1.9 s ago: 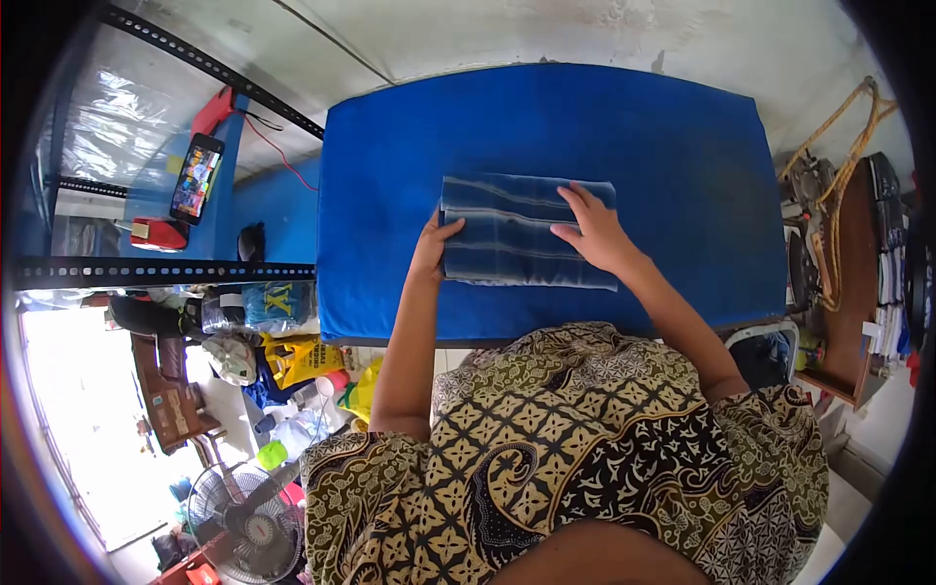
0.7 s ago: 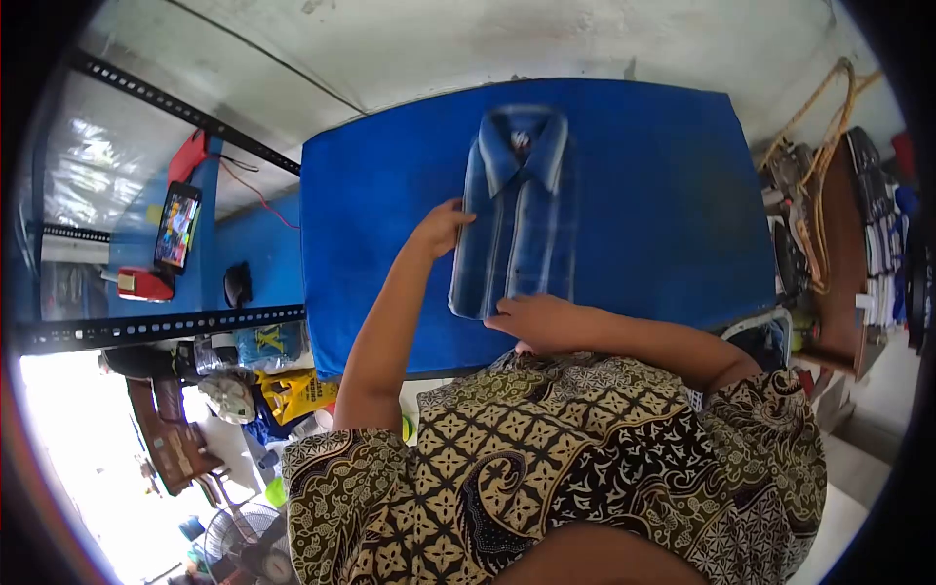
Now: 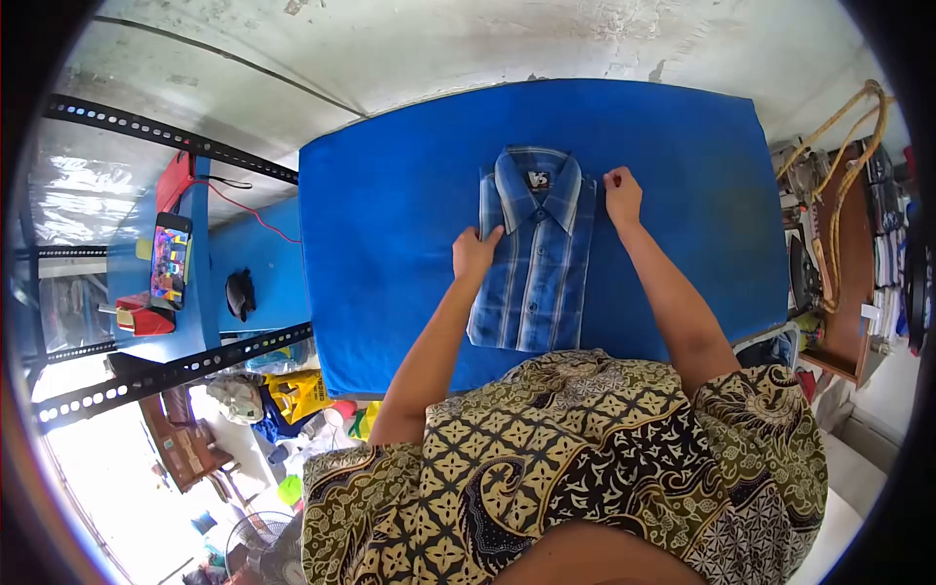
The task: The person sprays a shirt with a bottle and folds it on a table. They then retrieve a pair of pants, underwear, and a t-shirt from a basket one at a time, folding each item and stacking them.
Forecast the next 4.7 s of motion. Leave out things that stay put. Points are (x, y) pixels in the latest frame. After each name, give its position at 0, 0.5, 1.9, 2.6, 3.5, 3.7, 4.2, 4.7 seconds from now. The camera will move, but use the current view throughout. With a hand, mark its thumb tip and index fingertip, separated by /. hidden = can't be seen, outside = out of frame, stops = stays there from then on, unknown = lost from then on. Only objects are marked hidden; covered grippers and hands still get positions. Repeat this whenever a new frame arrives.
blue plaid collared shirt: (532, 252) (534, 252) (361, 328) (294, 370) (382, 374) (361, 328) stops
black t-shirt with white label: hidden hidden hidden hidden (809, 416) (809, 416) (789, 398) hidden
left hand: (502, 227)/(478, 235) (564, 263)/(547, 225) (358, 318)/(342, 313) (367, 276)/(362, 277) (378, 287)/(350, 276) (346, 264)/(323, 252) (686, 315)/(704, 294) (726, 328)/(754, 302)
right hand: (603, 173)/(608, 177) (585, 187)/(585, 179) (656, 243)/(652, 243) (628, 264)/(627, 264) (728, 388)/(743, 391) (736, 370)/(763, 358) (741, 386)/(746, 386) (803, 443)/(826, 417)

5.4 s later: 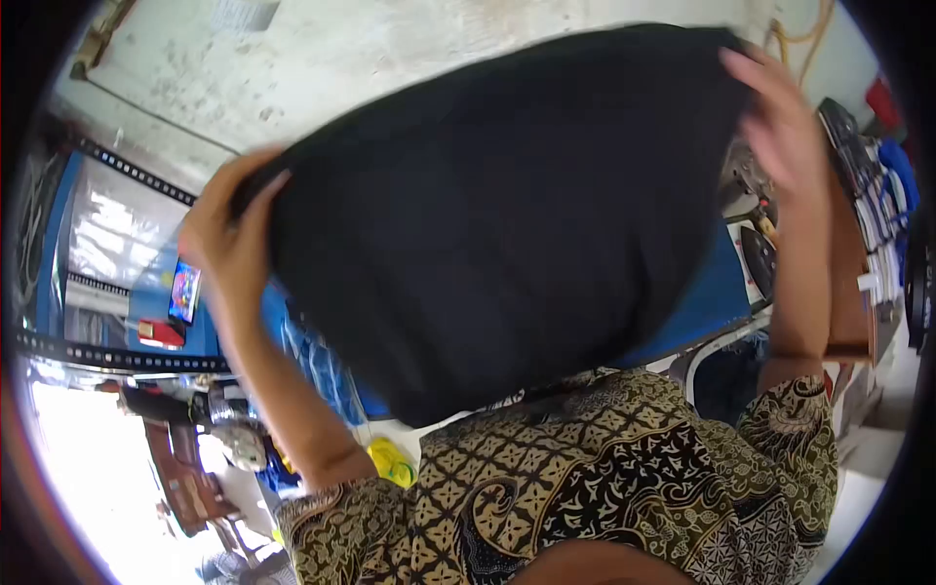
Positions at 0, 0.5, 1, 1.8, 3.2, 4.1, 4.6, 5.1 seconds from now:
black t-shirt with white label: (497, 227) (506, 267) (500, 244) (421, 103) (493, 248) (456, 197) (504, 296) (521, 324)
left hand: (277, 178)/(271, 149) (487, 348)/(467, 368) (487, 324)/(498, 315) (161, 157)/(168, 144) (403, 357)/(406, 358) (290, 319)/(300, 324) (383, 360)/(367, 358) (376, 318)/(373, 319)
right hand: (743, 90)/(731, 76) (571, 354)/(576, 331) (548, 315)/(545, 277) outside (667, 244)/(674, 241) (680, 168)/(665, 152) (636, 244)/(636, 235) (639, 179)/(637, 180)

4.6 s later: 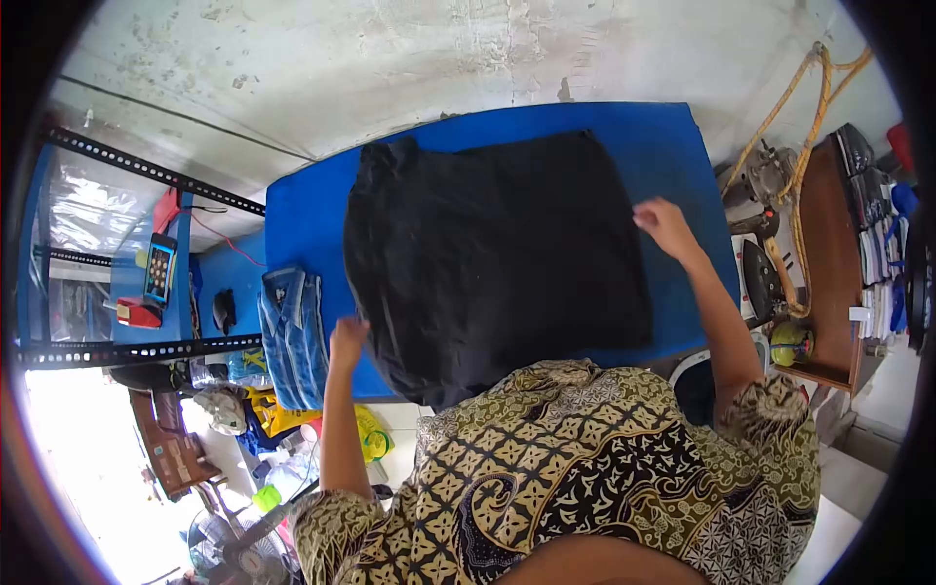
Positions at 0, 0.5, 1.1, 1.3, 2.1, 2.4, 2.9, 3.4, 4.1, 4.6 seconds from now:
black t-shirt with white label: (494, 263) (510, 292) (510, 288) (505, 287) (480, 262) (473, 267) (488, 218) (536, 221) (533, 236) (530, 257)
left hand: (368, 324)/(352, 321) (360, 280)/(357, 282) (353, 242)/(342, 249) (345, 280)/(332, 293) (370, 329)/(367, 347) (399, 391)/(401, 398) (375, 284)/(370, 288) (446, 286)/(442, 279) (392, 254)/(373, 246) (375, 255)/(374, 276)
right hand: (637, 222)/(637, 212) (645, 152)/(642, 152) (642, 156)/(652, 148) (643, 213)/(650, 189) (640, 323)/(636, 314) (639, 318)/(635, 312) (637, 221)/(640, 222) (590, 223)/(599, 208) (607, 272)/(606, 245) (659, 171)/(658, 150)

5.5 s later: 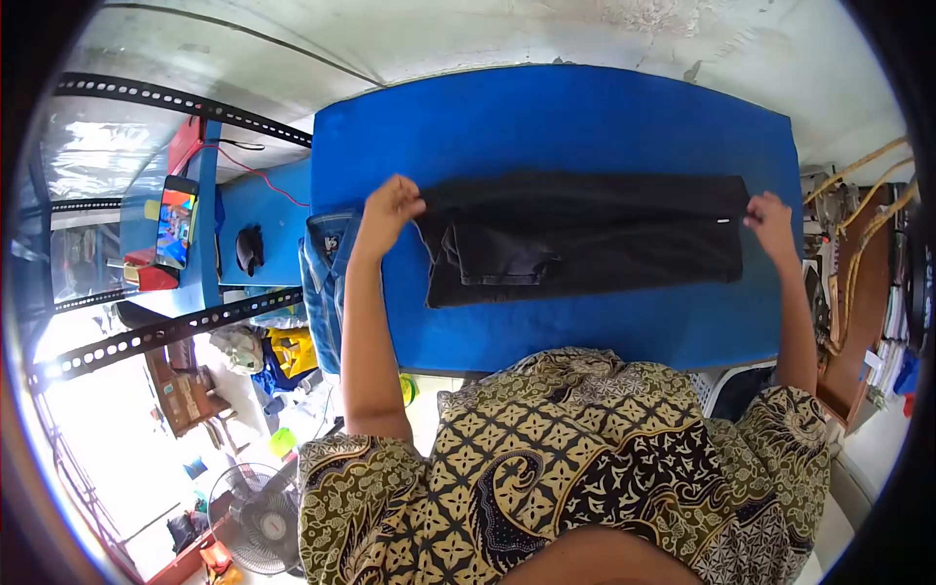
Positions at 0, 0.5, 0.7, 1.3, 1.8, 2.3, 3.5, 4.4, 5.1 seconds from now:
black t-shirt with white label: (578, 234) (585, 222) (598, 224) (590, 235) (510, 239) (515, 235) (552, 267) (308, 272) (297, 353)
left hand: (422, 210)/(415, 198) (478, 218)/(458, 197) (480, 222)/(455, 193) (544, 243)/(546, 208) (440, 248)/(428, 220) (475, 235)/(452, 208) (483, 295)/(476, 293) (299, 299)/(304, 283) (564, 223)/(570, 177)
right hand: (748, 225)/(754, 214) (536, 210)/(547, 181) (569, 216)/(578, 183) (702, 210)/(709, 191) (552, 230)/(562, 192) (587, 232)/(608, 209) (604, 201)/(611, 185) (645, 342)/(665, 332) (722, 347)/(734, 350)

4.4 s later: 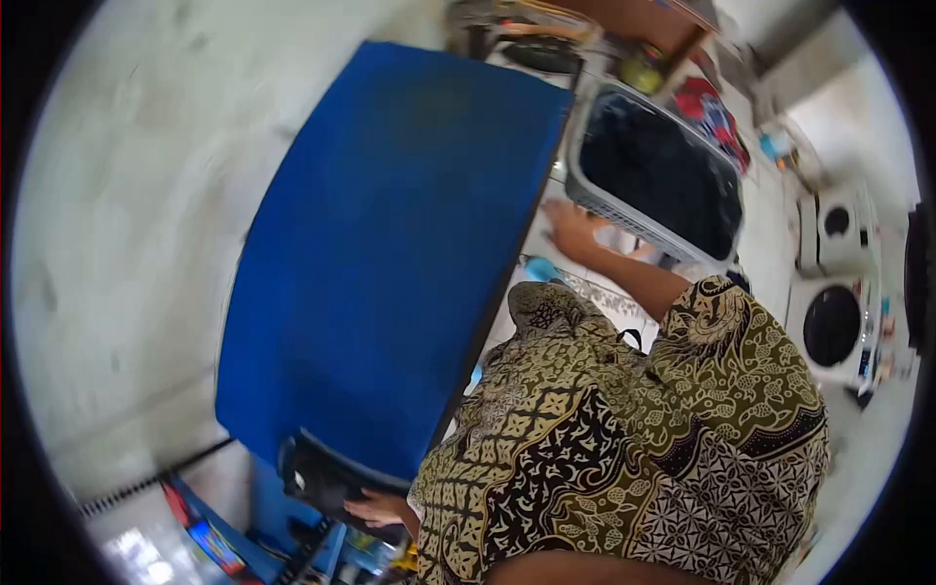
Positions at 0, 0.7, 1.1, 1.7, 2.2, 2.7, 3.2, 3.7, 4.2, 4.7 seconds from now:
black t-shirt with white label: (339, 486) (346, 525) stops
plain black t-shirt: hidden (598, 205) (307, 239) (339, 302) (329, 318) (124, 424) (302, 336) (348, 310) (356, 305) (233, 320)
left hand: (353, 504)/(347, 493) (351, 300)/(321, 276) (325, 320)/(292, 284) (396, 366)/(374, 361) (387, 379)/(406, 377) outside/(166, 579) (349, 487)/(351, 481) (405, 437)/(409, 450) (400, 444)/(404, 442) (215, 501)/(212, 488)
right hand: (547, 234)/(546, 210) (549, 175)/(556, 161) (196, 179)/(197, 142) (479, 287)/(456, 272) (412, 196)/(385, 192) (98, 136)/(75, 148) (399, 147)/(383, 150) (462, 182)/(471, 172) (463, 187)/(466, 179) (237, 40)/(226, 33)

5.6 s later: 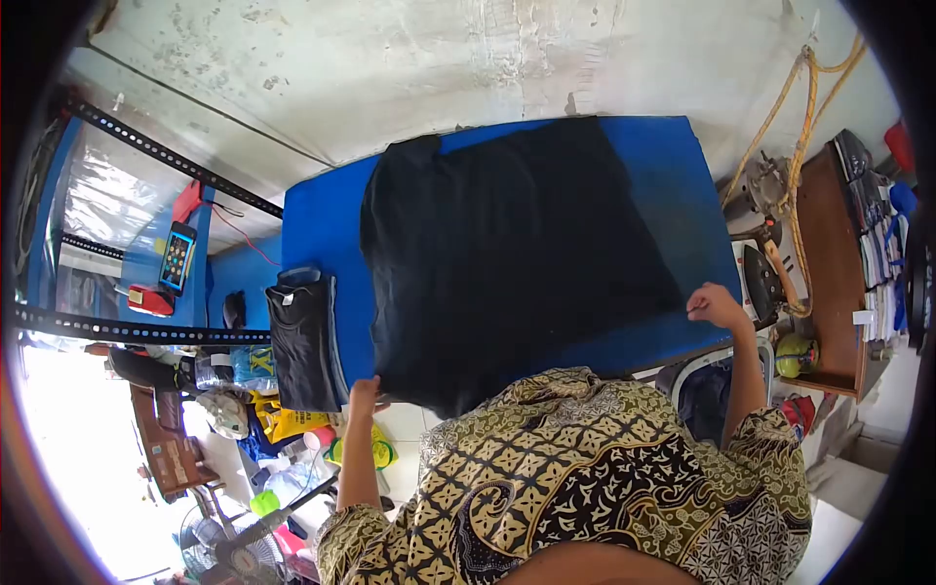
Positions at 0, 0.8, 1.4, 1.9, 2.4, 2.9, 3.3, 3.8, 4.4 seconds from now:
plain black t-shirt: (512, 260) (532, 302) (509, 280) (510, 274) (501, 239) (517, 265) (526, 295) (525, 289) (526, 280)
left hand: (377, 375)/(377, 383) (355, 267)/(344, 275) (360, 355)/(362, 357) (423, 414)/(424, 421) (353, 270)/(358, 272) (373, 334)/(370, 338) (376, 380)/(368, 380) (459, 346)/(444, 327) (415, 318)/(408, 308)
right hand: (692, 310)/(692, 298) (667, 195)/(682, 189) (676, 332)/(686, 335) (680, 336)/(682, 333) (664, 231)/(670, 221) (685, 305)/(666, 279) (685, 329)/(665, 311) (479, 306)/(485, 280) (514, 364)/(496, 359)

